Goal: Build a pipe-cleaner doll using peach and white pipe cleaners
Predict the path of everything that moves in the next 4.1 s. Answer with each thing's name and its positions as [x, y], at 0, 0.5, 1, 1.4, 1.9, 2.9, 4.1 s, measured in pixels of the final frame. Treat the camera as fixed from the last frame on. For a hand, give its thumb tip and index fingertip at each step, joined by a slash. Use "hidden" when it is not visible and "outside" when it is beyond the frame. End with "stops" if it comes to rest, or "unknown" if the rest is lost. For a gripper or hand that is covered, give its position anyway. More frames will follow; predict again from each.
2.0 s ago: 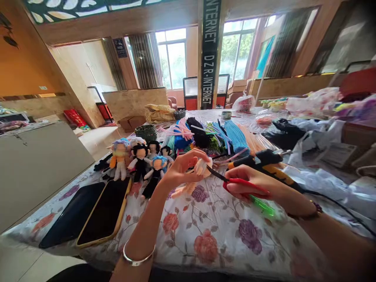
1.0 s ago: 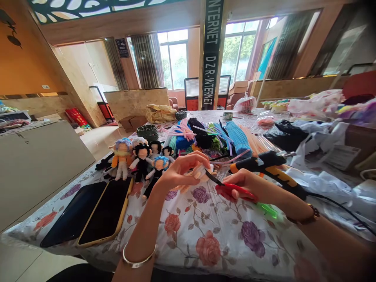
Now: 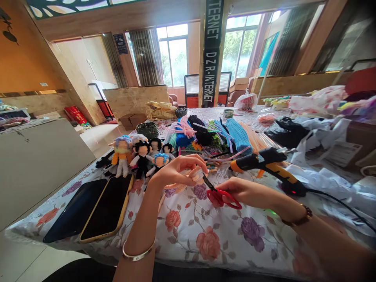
peach pipe-cleaner doll: [192, 177] [190, 178] [189, 177] [190, 177] [190, 175] [195, 166] [199, 169]
red-handled scissors: [217, 194] [215, 194] [215, 194] [215, 193] [214, 192] [219, 183] [221, 195]
left hand: [199, 188]/[208, 176] [199, 186]/[206, 174] [199, 184]/[206, 174] [199, 184]/[206, 174] [197, 183]/[204, 173] [202, 170]/[202, 153] [205, 167]/[206, 155]
right hand: [218, 204]/[222, 209] [218, 202]/[224, 207] [215, 197]/[224, 205] [215, 197]/[223, 207] [214, 198]/[225, 206] [215, 182]/[222, 191] [214, 179]/[213, 178]

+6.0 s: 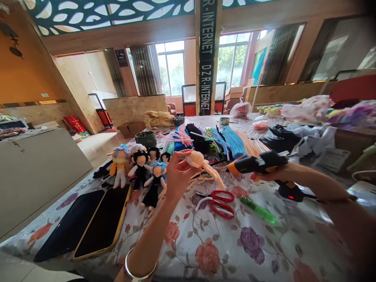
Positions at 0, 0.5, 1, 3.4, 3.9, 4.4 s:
peach pipe-cleaner doll: [201, 164] [198, 163] [198, 166] [198, 165] [195, 163] [193, 159]
black and orange hot glue gun: [263, 164] [273, 156] [257, 164] hidden [265, 166] [256, 159]
left hand: [204, 168]/[189, 157] [203, 168]/[189, 164] [202, 169]/[193, 167] [200, 170]/[190, 170] [200, 168]/[187, 169] [201, 163]/[184, 164]
right hand: [257, 178]/[252, 176] [254, 171]/[254, 173] [242, 182]/[246, 185] unknown

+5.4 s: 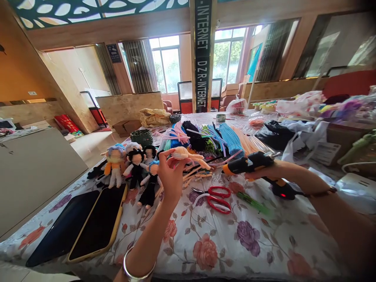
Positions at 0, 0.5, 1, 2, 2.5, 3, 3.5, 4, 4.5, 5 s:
peach pipe-cleaner doll: [188, 156] [187, 156] [189, 157] [218, 177] [220, 178] stops
short white pipe cleaner piece: [219, 202] [219, 202] [219, 188] [219, 159] [222, 163] [224, 165] [226, 169] [227, 169] hidden hidden
left hand: [190, 158]/[175, 151] [189, 157]/[175, 152] [191, 158]/[176, 152] [219, 179]/[205, 163] [220, 183]/[208, 166] [223, 187]/[212, 169] [222, 185]/[212, 168] [222, 185]/[213, 167] [221, 184]/[211, 165] [221, 183]/[211, 165]

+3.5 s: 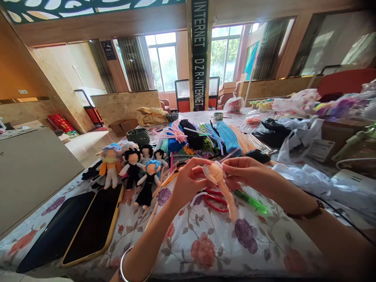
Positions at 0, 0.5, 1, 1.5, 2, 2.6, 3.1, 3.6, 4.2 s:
left hand: [220, 184]/[210, 167] [220, 184]/[210, 166] [218, 183]/[208, 164] [218, 182]/[208, 164] [218, 183]/[208, 164] [216, 181]/[208, 162] [216, 183]/[210, 161] [216, 182]/[211, 162] [214, 177]/[213, 161]
right hand: [222, 167]/[221, 173] [223, 165]/[223, 173] [220, 172]/[218, 176] [220, 173]/[217, 176] [218, 172]/[219, 175] [224, 173]/[212, 169] [226, 178]/[217, 172] [226, 179]/[214, 172] [224, 181]/[213, 173]

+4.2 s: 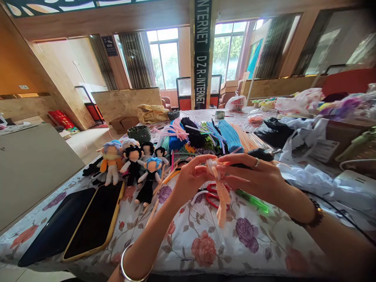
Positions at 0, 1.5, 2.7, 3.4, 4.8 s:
peach pipe-cleaner doll: [219, 182] [218, 180] [216, 169] [215, 167] [214, 164]
right hand: [226, 179]/[216, 171] [223, 176]/[214, 170] [222, 170]/[218, 154] [223, 166]/[222, 156] [227, 164]/[224, 165]

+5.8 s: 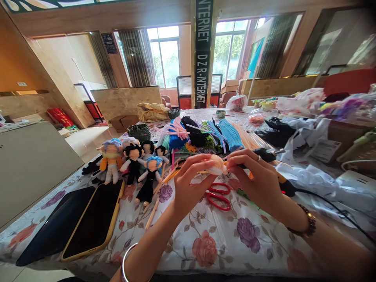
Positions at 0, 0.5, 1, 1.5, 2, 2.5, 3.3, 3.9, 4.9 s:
left hand: [217, 176]/[215, 164] [217, 176]/[214, 165] [218, 176]/[217, 167] [217, 176]/[218, 168] [216, 175]/[219, 169] [218, 177]/[211, 162] [213, 163]/[208, 162] stops
right hand: [232, 164]/[228, 171] [233, 164]/[227, 171] [232, 167]/[227, 171] [230, 168]/[227, 171] [229, 170]/[227, 173] [227, 164]/[225, 153] [229, 160]/[225, 159] [222, 173]/[224, 179] [221, 170]/[225, 178]

